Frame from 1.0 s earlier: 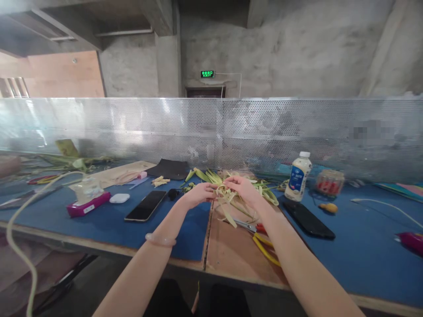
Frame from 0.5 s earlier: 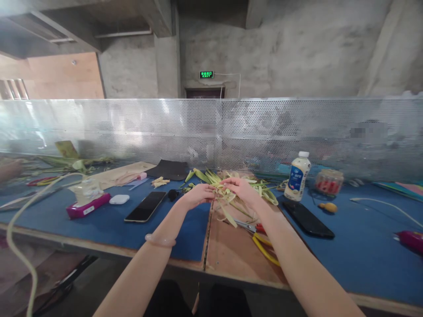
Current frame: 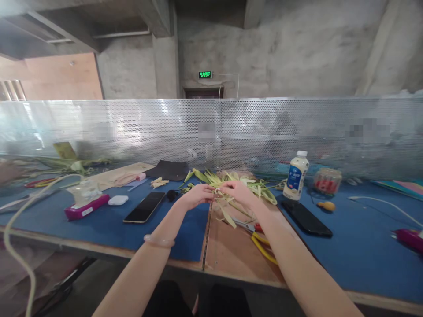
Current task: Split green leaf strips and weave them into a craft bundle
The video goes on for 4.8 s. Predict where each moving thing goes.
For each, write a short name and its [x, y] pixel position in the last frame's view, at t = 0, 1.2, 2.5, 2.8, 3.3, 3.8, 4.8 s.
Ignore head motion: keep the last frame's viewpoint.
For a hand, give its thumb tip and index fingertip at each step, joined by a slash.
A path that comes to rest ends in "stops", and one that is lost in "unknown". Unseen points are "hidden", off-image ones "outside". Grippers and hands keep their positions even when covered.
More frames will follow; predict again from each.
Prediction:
woven green leaf strip bundle: [219, 193] [218, 192] [219, 189] [217, 188] [216, 188] [208, 190] [201, 188]
left hand: [218, 197]/[219, 193] [218, 197]/[218, 192] [210, 183]/[211, 183] [208, 181]/[209, 180] [210, 182]/[211, 184] [199, 175]/[202, 182] [178, 172]/[182, 175]
right hand: [221, 189]/[219, 192] [222, 192]/[223, 196] [231, 182]/[225, 185] [220, 192]/[214, 190] [218, 187]/[215, 192] [219, 189]/[220, 197] [216, 198]/[213, 201]

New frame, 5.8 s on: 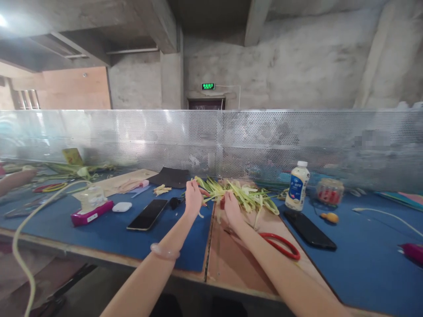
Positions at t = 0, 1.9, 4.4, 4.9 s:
left hand: [196, 181]/[200, 184] [204, 186]/[206, 189] [207, 186]/[204, 189] [209, 188]/[206, 189]
right hand: [226, 191]/[221, 198] [220, 192]/[220, 202] [212, 195]/[212, 205] [215, 198]/[213, 201]

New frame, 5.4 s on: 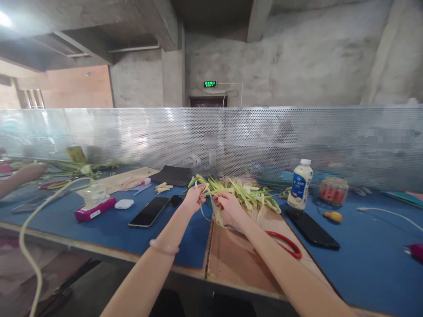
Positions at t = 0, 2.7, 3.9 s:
left hand: [203, 182]/[206, 182] [205, 186]/[207, 187] [210, 188]/[213, 190]
right hand: [219, 201]/[213, 200] [211, 196]/[211, 202] [221, 192]/[217, 191]

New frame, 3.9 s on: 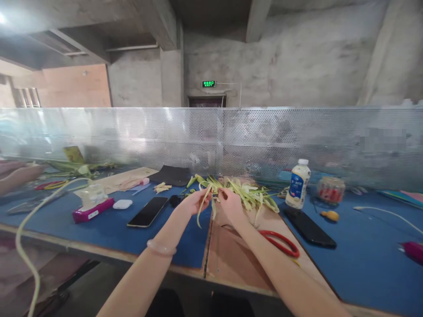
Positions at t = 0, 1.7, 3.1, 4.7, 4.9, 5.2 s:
right hand: [220, 192]/[216, 191] [217, 194]/[216, 189] [216, 197]/[216, 202] [225, 189]/[224, 191] [226, 188]/[225, 189] [219, 191]/[220, 185]

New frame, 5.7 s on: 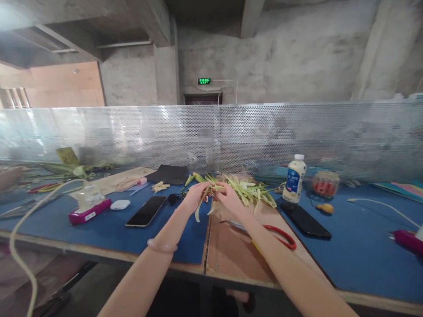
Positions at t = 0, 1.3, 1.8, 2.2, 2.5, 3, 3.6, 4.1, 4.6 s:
left hand: [210, 184]/[213, 185] [208, 182]/[210, 183] [212, 185]/[213, 187] [212, 186]/[213, 187] [213, 186]/[214, 187] [214, 188]/[217, 188] [218, 193]/[220, 192] [210, 185]/[212, 184] [212, 187]/[212, 186]
right hand: [217, 194]/[214, 185] [219, 192]/[214, 185] [221, 192]/[213, 187] [220, 191]/[214, 188] [219, 191]/[212, 187] [218, 187]/[217, 182] [220, 187]/[221, 179] [204, 200]/[206, 205] [205, 198]/[208, 203]

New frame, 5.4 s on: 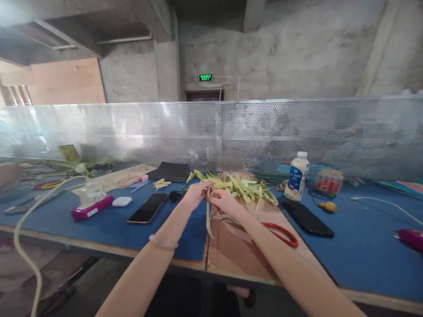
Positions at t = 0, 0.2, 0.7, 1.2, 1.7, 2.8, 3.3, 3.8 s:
right hand: [211, 201]/[212, 203] [213, 202]/[213, 203] [210, 196]/[212, 201] [215, 192]/[216, 191] [216, 191]/[216, 193] [214, 198]/[215, 201] [210, 194]/[212, 197] [210, 193]/[211, 198]

